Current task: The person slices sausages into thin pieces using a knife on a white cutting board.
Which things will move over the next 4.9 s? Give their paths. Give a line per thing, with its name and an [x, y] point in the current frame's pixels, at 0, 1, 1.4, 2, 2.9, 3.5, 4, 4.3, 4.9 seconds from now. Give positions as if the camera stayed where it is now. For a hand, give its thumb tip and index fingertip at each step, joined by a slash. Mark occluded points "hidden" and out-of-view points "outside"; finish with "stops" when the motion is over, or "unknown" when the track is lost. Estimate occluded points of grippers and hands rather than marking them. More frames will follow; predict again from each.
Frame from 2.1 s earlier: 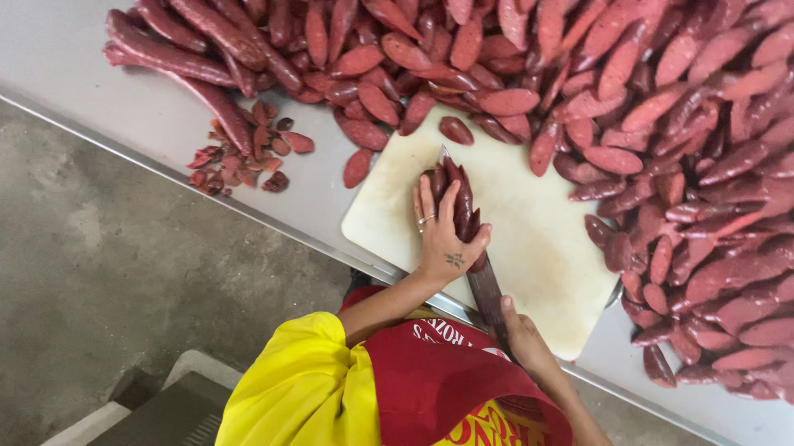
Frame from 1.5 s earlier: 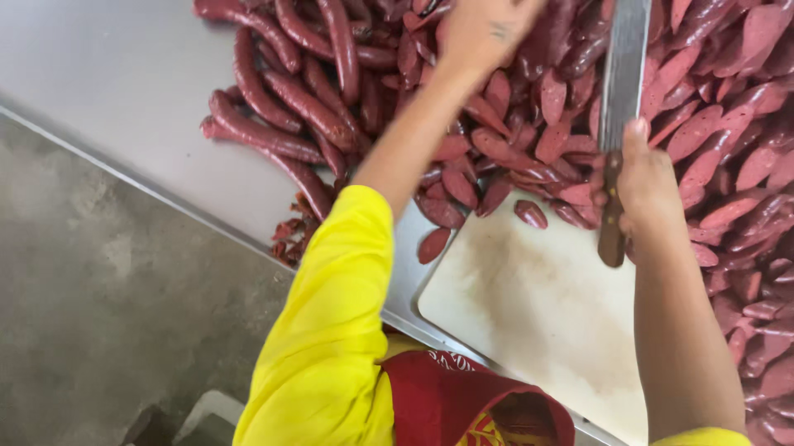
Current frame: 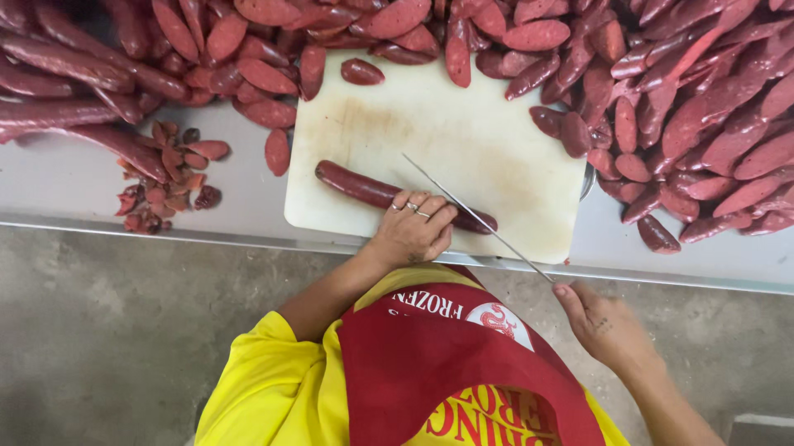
large kitchen knife: [490, 230] [464, 226] [461, 214] [439, 197] [465, 234] [463, 234] [410, 188] [439, 225] [426, 224]
dark red sausage: [397, 198] [384, 194] [387, 195] [389, 196] [387, 190] [391, 193] [392, 196] [385, 191] [363, 193]
left hand: [452, 227]/[452, 209] [439, 230]/[436, 216] [433, 225]/[428, 214] [422, 222]/[419, 211] [421, 221]/[418, 207] [407, 215]/[406, 203] [395, 214]/[393, 199] [396, 212]/[393, 200] [375, 204]/[370, 192]
right hand: [562, 290]/[567, 294] [521, 282]/[532, 291] [528, 276]/[542, 284] [503, 251]/[516, 266] [523, 288]/[531, 291] [526, 295]/[536, 293] [470, 247]/[484, 257] [490, 279]/[499, 283] [487, 280]/[498, 284]

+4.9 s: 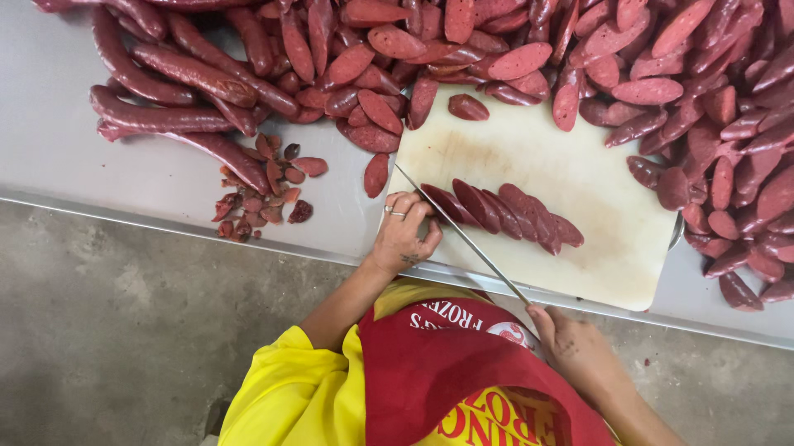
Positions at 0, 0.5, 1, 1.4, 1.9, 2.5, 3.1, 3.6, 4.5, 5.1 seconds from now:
large kitchen knife: [474, 247] [427, 207] [538, 261] [481, 238] outside [684, 148] [634, 188] [617, 201] [523, 253] [528, 274]
dark red sausage: hidden hidden hidden hidden [95, 11] [95, 11] outside [465, 233] [444, 215] [431, 217]
bunch of sausage slices: [502, 214] [502, 214] [456, 217] [411, 196] outside hidden hidden hidden hidden hidden
left hand: [430, 220]/[430, 208] [416, 215]/[408, 203] [457, 180]/[434, 152] [480, 204]/[420, 159] outside [476, 108]/[479, 74] outside [491, 255]/[478, 213] [493, 249]/[493, 234] [481, 249]/[473, 232]
right hand: [532, 309]/[541, 315] [473, 243]/[493, 279] [570, 302]/[544, 326] [510, 258]/[507, 305] [603, 4]/[548, 88] [662, 242]/[599, 261] [619, 275]/[574, 291] [638, 295]/[594, 313] [588, 314]/[596, 321] [591, 336]/[601, 344]

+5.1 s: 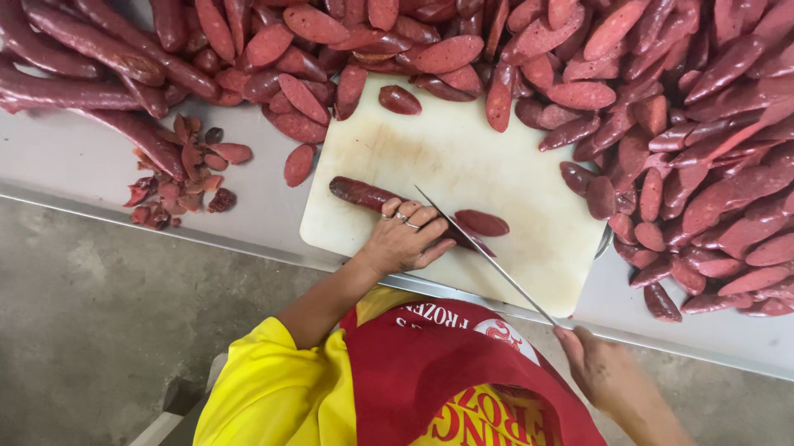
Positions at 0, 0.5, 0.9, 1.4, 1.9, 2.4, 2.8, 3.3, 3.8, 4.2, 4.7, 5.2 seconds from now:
large kitchen knife: [496, 265] [473, 225] [433, 187] [472, 236] [471, 237] [413, 190] [415, 199] [450, 247] [406, 210] [518, 242] [437, 231] outside
dark red sausage: [403, 211] [407, 211] [397, 203] [400, 204] [408, 211] [403, 219] [399, 212] [390, 209] [361, 198] hidden hidden hidden
bunch of sausage slices: hidden [472, 217] [472, 217] [472, 217] [472, 217] [472, 217] [472, 217] [472, 217] [472, 217] [413, 189] [373, 162] outside
left hand: [452, 242]/[445, 225] [443, 236]/[439, 222] [441, 233]/[444, 216] [428, 227]/[427, 213] [414, 220]/[415, 210] [408, 223]/[411, 213] [406, 220]/[406, 210] [391, 211]/[389, 202] [372, 203]/[350, 186] [387, 158]/[364, 128] [419, 181]/[358, 132] outside
right hand: [554, 324]/[562, 332] [536, 294]/[546, 303] [487, 247]/[492, 256] [526, 294]/[532, 299] [531, 303]/[542, 316] [469, 249]/[478, 259] [465, 255]/[479, 267] [502, 304]/[514, 314] [456, 248]/[472, 282] [548, 287]/[532, 335] [463, 241]/[459, 287] outside/[464, 34]

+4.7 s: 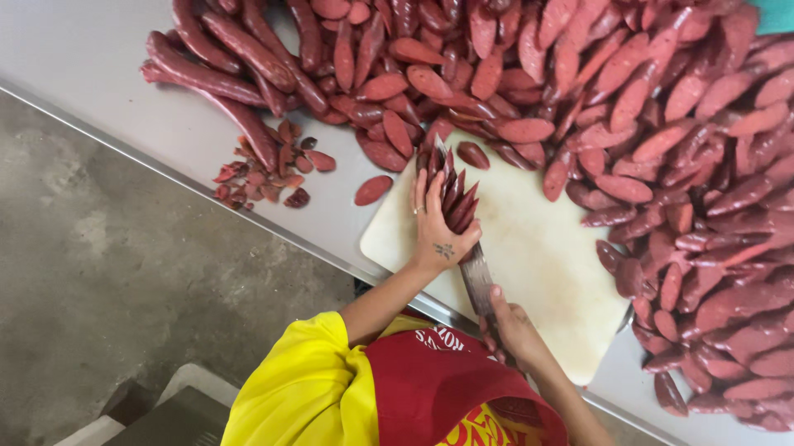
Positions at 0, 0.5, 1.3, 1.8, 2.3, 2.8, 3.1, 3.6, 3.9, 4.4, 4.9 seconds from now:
large kitchen knife: [475, 273] [573, 22] [547, 187] [600, 258] [563, 286] [580, 334] [513, 241] [530, 286] [506, 237] [497, 243] [522, 300]
dark red sausage: [201, 77] [201, 77] outside [462, 233] [486, 242] [490, 242] [483, 237] [475, 231] [476, 232] [466, 229] [462, 226]
bunch of sausage slices: [449, 196] outside hidden hidden hidden hidden hidden hidden hidden hidden hidden
left hand: [477, 222]/[439, 171] outside outside [519, 293]/[517, 266] [541, 298]/[541, 269] [539, 290]/[537, 280] [531, 286]/[532, 277] [519, 280]/[523, 266] [508, 272]/[512, 261] [503, 277]/[510, 259] [491, 261]/[492, 241]
right hand: [499, 285]/[486, 329] [599, 61]/[549, 116] [552, 273]/[518, 295] [596, 357]/[560, 365] [595, 360]/[575, 385] [653, 408]/[656, 419] [561, 304]/[557, 314] [579, 354]/[580, 370] [550, 298]/[552, 318] [533, 302]/[528, 315] [564, 367]/[568, 386]

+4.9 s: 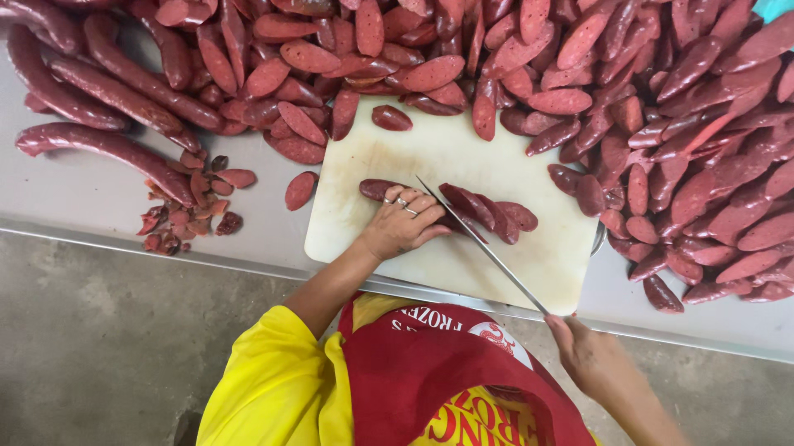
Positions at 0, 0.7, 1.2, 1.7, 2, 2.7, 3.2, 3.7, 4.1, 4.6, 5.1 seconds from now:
large kitchen knife: [494, 258] [455, 196] [497, 248] [502, 250] [424, 181] [478, 225] [431, 204] [425, 203] [477, 226] [453, 230] [477, 261]
dark red sausage: [412, 201] [423, 209] [421, 201] [418, 198] [414, 199] [409, 200] [401, 203] [397, 201] [392, 201] [385, 199] [372, 198]
left hand: [447, 232]/[440, 212] [434, 227]/[425, 214] [448, 231]/[442, 209] [447, 224]/[443, 209] [446, 225]/[442, 211] [416, 216]/[409, 205] [418, 222]/[413, 208] [411, 218]/[405, 207] [391, 211]/[386, 199] [392, 213]/[390, 201] [374, 214]/[362, 197]
right hand: [549, 316]/[561, 331] [505, 241]/[513, 249] [565, 314]/[573, 321] [567, 310]/[573, 311] [483, 235]/[492, 249] [540, 284]/[552, 317] [487, 255]/[496, 269] [471, 247]/[488, 265] [542, 283]/[549, 309] [507, 284]/[523, 298] [533, 298]/[545, 341]

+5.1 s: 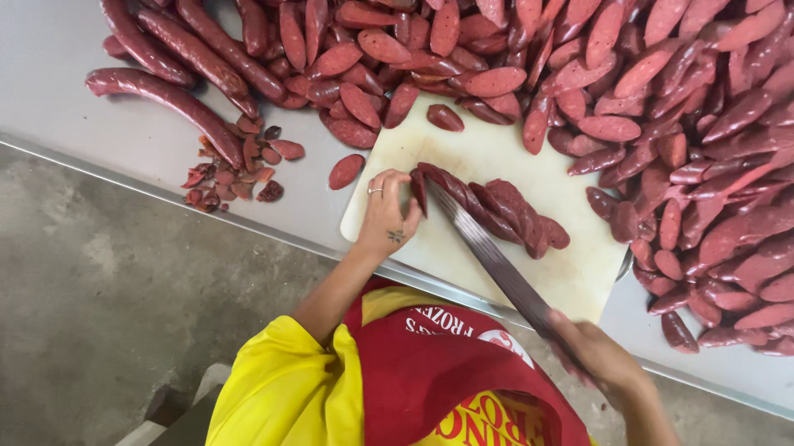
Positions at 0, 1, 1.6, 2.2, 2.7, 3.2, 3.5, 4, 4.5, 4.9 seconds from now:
large kitchen knife: [502, 270] [485, 267] [645, 31] [597, 147] [528, 144] [658, 181] [585, 227] [553, 298] [503, 240] [550, 304]
long curved red sausage: [176, 99] [176, 99] [176, 99] [176, 99] [168, 114] [435, 166] [470, 231] [466, 241] [454, 234] [450, 232]
bunch of sausage slices: [494, 208] [456, 186] hidden hidden hidden hidden hidden hidden hidden hidden
left hand: [416, 206]/[410, 186] [485, 197]/[443, 154] [512, 70]/[498, 5] [448, 18]/outside [196, 111]/[162, 116] [428, 203]/[415, 166] [493, 251]/[489, 226] [534, 282]/[532, 276] [522, 276]/[521, 270] [515, 276]/[517, 265]
right hand: [554, 313]/[558, 357] [508, 280]/[500, 320] [644, 117]/[585, 160] [595, 246]/[547, 268] [534, 231]/[505, 257] [602, 296]/[568, 297] [619, 326]/[584, 343] [625, 373]/[627, 381] [559, 298]/[566, 306] [620, 378]/[623, 384]

